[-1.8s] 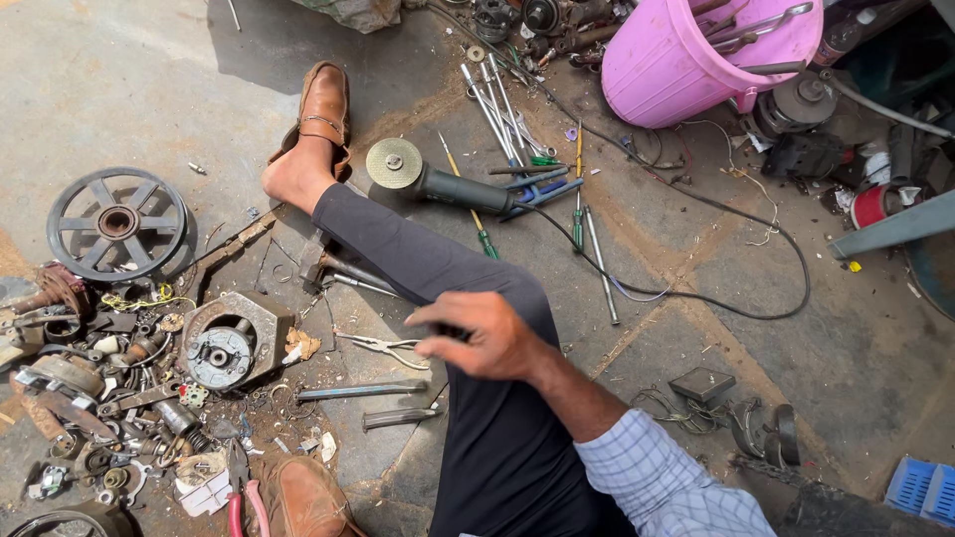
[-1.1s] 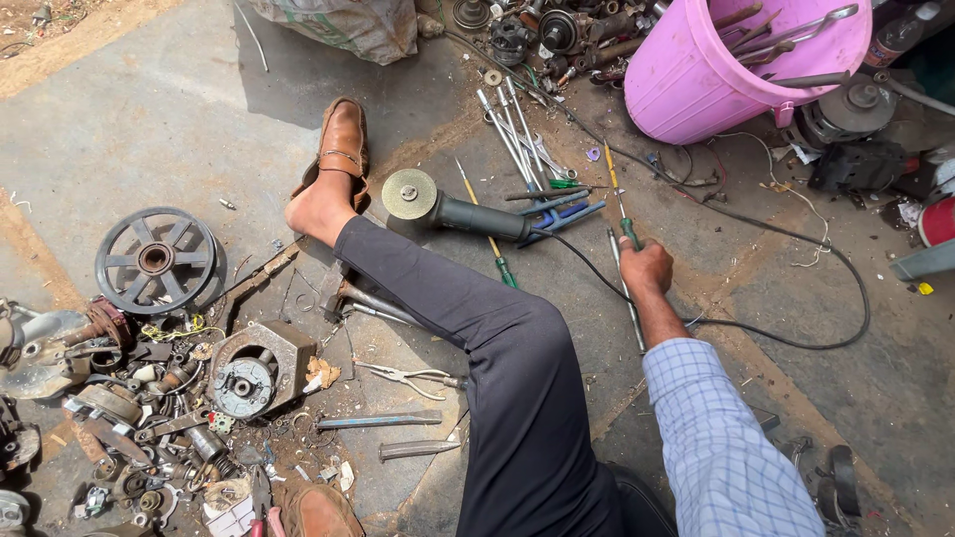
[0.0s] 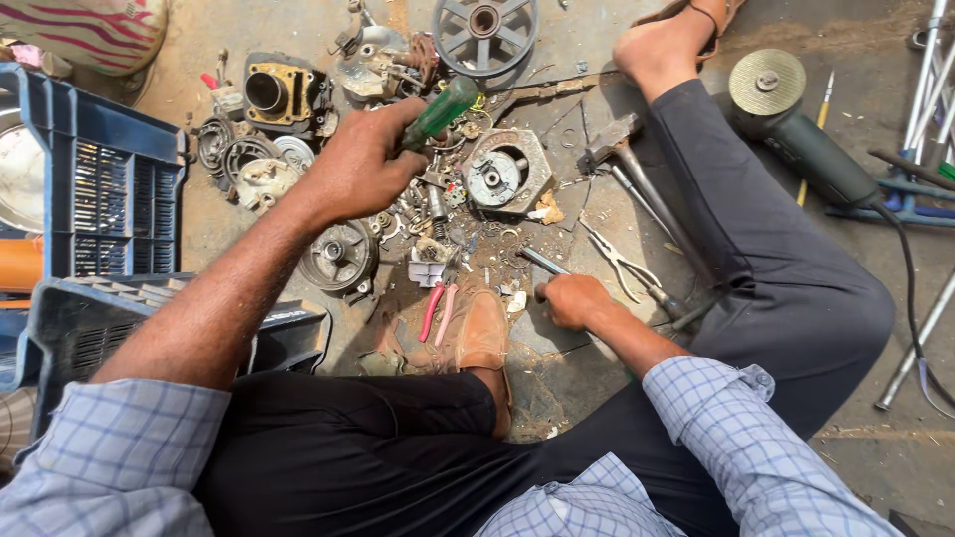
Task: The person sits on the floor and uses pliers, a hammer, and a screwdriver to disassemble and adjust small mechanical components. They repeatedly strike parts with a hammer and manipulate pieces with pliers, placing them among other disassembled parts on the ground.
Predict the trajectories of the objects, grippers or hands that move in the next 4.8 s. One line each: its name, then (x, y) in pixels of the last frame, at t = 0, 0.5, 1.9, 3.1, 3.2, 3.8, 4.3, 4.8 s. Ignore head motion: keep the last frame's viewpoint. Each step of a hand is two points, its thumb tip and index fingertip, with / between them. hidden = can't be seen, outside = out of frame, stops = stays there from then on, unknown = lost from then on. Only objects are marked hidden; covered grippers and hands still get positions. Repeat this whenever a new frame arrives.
green-handled screwdriver with yellow shaft: (421, 131) (369, 137) (377, 190) (316, 152) (317, 154) (439, 107) (443, 107) (452, 111)
pliers with red and pink handles: (442, 298) (435, 303) (597, 338) (589, 409) (584, 405) (621, 341) (631, 328) (628, 326)
left hand: (434, 157)/(433, 134) (416, 153)/(388, 154) (409, 165)/(392, 142) (376, 126)/(364, 110) (384, 126)/(372, 106) (472, 110)/(462, 69) (491, 120)/(473, 96) (495, 127)/(480, 104)
right hand: (541, 314)/(533, 296) (410, 296)/(434, 313) (587, 342)/(574, 324) (596, 410)/(578, 369) (593, 411)/(575, 372) (626, 382)/(612, 348) (636, 376)/(630, 328) (634, 377)/(624, 334)

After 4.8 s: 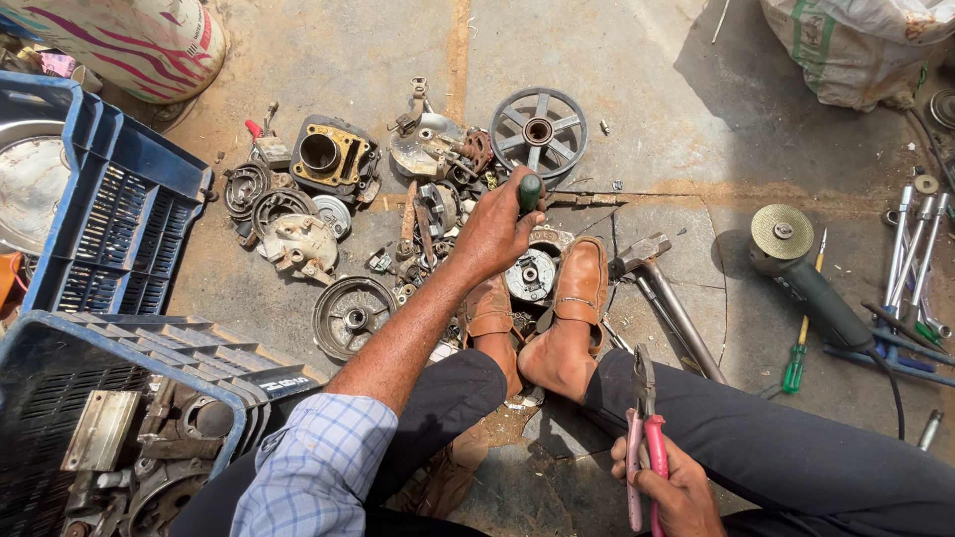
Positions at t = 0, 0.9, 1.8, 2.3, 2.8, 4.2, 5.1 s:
green-handled screwdriver with yellow shaft: (527, 201) (535, 206) (521, 201) (523, 201) (538, 201) (528, 179) (534, 187)
pliers with red and pink handles: (645, 422) (640, 426) (640, 426) (640, 426) (640, 406) (627, 346) outside
left hand: (541, 216)/(533, 195) (548, 221)/(543, 196) (546, 214)/(528, 185) (547, 215)/(529, 182) (555, 215)/(543, 177) (545, 199)/(529, 148) (563, 167)/(532, 143)
right hand: (639, 475)/(627, 428) (637, 477)/(623, 429) (634, 480)/(623, 429) (634, 479)/(618, 437) (633, 460)/(615, 431) (609, 391)/(595, 349) outside

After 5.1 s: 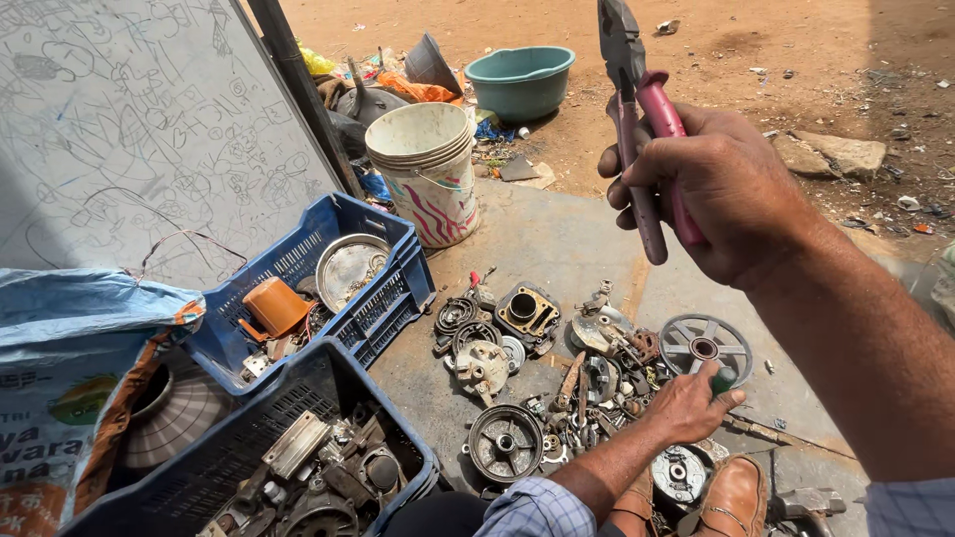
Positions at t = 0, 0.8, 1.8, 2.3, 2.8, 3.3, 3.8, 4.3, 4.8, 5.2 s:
green-handled screwdriver with yellow shaft: (716, 388) hidden (748, 442) (726, 422) (727, 432) (743, 456) (745, 461) (720, 426) (704, 414) (702, 422)
pliers with red and pink handles: (639, 101) (604, 383) (927, 502) (876, 520) (851, 533) outside (819, 524) (836, 532) outside (691, 530)
left hand: (750, 378)/(718, 354) (729, 366)/(703, 331) (750, 454)/(747, 421) (752, 450)/(738, 409) (749, 452)/(739, 406) (745, 471)/(753, 433) (724, 468)/(752, 430) (735, 452)/(725, 420) (711, 431)/(711, 399) (692, 426)/(711, 404)
right hand: (641, 174)/(622, 153) (655, 469)/(600, 354) (875, 509)/(933, 489) outside/(881, 535) outside outside outside/(841, 522) outside outside outside

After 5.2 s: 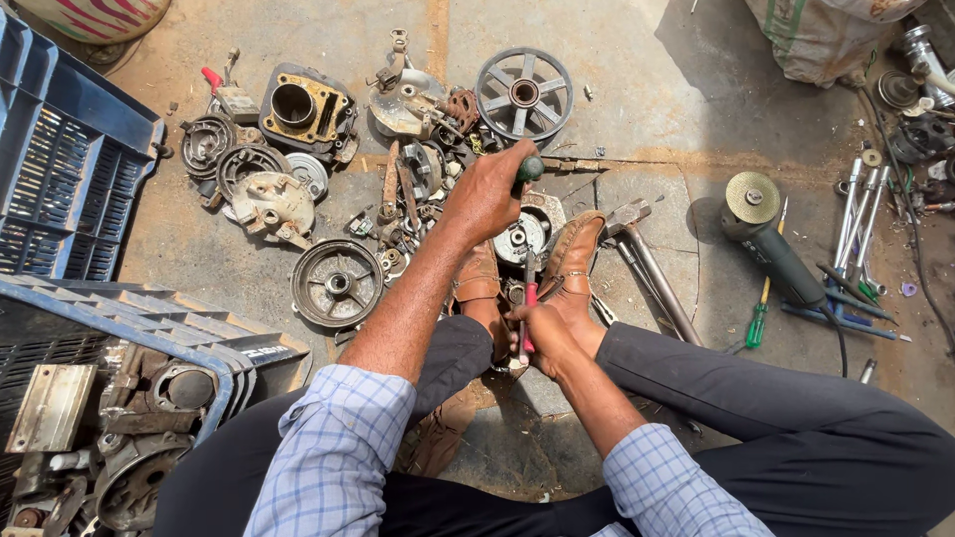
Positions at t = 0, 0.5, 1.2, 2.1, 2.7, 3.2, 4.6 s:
green-handled screwdriver with yellow shaft: (525, 178) (505, 147) (503, 137) (501, 137) (501, 136) (508, 148) (503, 162)
pliers with red and pink handles: (528, 291) (637, 249) (622, 251) stops
left hand: (517, 185)/(531, 155) (519, 156)/(512, 130) (518, 145)/(513, 116) (512, 146)/(505, 116) (513, 148)/(505, 114) (521, 161)/(518, 133) (519, 182)/(514, 162)
right hand: (501, 305)/(504, 307) (625, 264)/(669, 247) (498, 261)/(524, 210) (522, 252)/(479, 216) (515, 270)/(522, 204) (517, 268)/(516, 201) (635, 249)/(689, 225)

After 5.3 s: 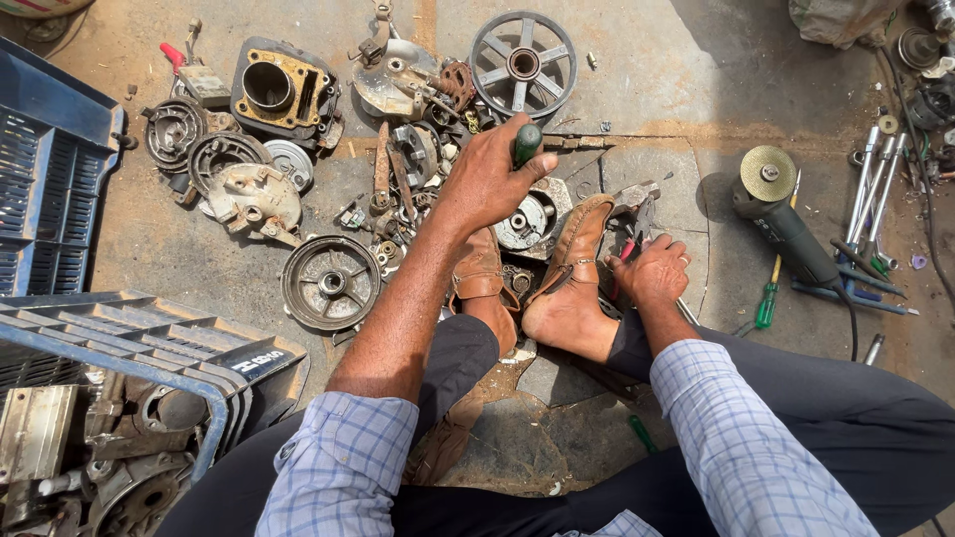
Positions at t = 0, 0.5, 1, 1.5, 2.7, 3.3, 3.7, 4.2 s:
green-handled screwdriver with yellow shaft: (524, 151) (524, 148) (531, 147) (536, 153) (490, 154) stops
pliers with red and pink handles: (639, 242) (632, 249) (724, 195) (652, 250) (646, 232) (638, 233) stops
left hand: (557, 160)/(528, 125) (557, 158)/(532, 118) (556, 160)/(535, 125) (562, 164)/(538, 134) (512, 172)/(498, 153) (509, 166)/(498, 149) stops
right hand: (603, 254)/(662, 237) (621, 246)/(646, 243) (687, 241)/(705, 202) (631, 271)/(661, 230) (622, 270)/(652, 237) (619, 274)/(647, 242) (620, 277)/(648, 244) (619, 278)/(647, 250)

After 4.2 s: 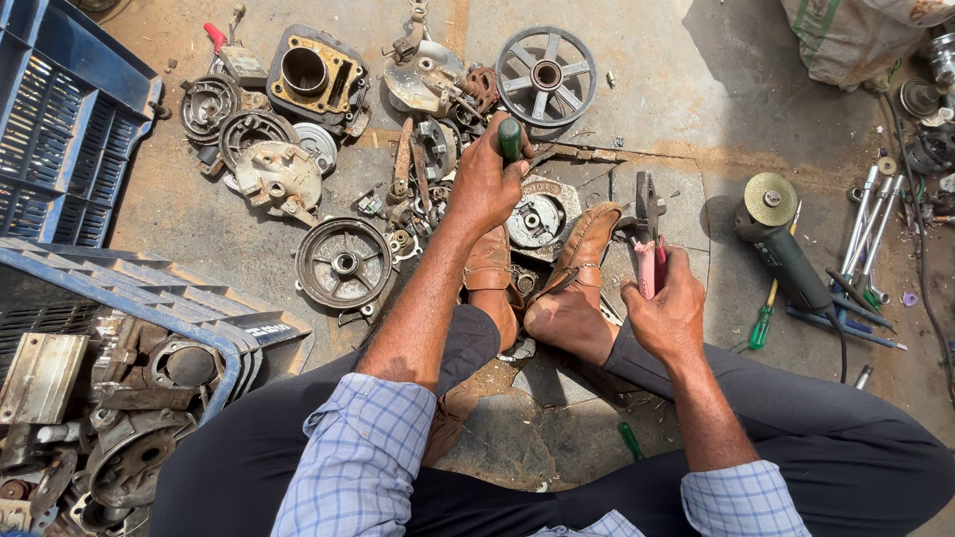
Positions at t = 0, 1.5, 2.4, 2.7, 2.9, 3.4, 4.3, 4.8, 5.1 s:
green-handled screwdriver with yellow shaft: (510, 148) (568, 140) (564, 154) (573, 169) (551, 179) (546, 113) (377, 290) (375, 278) (369, 288)
pliers with red and pink handles: (649, 242) (641, 161) (630, 170) (676, 220) (636, 204) (709, 252) (733, 254) stops
left hand: (522, 167)/(518, 148) (580, 158)/(569, 123) (568, 166)/(562, 137) (564, 181)/(562, 147) (549, 182)/(550, 157) (573, 119)/(555, 71) (359, 317)/(386, 291) (366, 303)/(384, 274) (345, 317)/(377, 282)
right hand: (624, 282)/(653, 258) (635, 218)/(666, 181) (621, 210)/(647, 187) (646, 210)/(678, 197) (611, 225)/(638, 199) (683, 275)/(710, 256) (559, 187)/(566, 175) (544, 181)/(548, 170) (578, 149)/(583, 134)

